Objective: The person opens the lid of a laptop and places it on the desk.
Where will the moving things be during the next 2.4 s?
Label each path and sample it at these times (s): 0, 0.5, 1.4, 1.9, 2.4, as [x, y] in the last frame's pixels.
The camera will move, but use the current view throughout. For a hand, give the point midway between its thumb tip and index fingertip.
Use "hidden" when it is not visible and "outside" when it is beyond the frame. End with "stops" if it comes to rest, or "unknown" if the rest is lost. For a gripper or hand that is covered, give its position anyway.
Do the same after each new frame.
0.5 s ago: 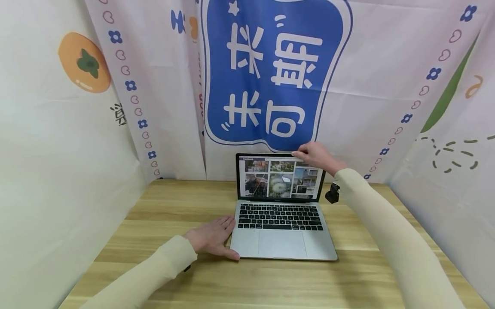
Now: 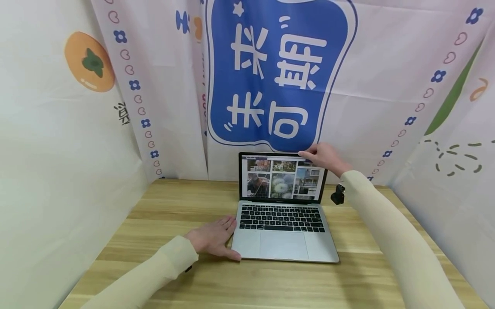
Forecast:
right hand: [297, 160] [298, 157] [304, 154] [307, 153] [312, 151]

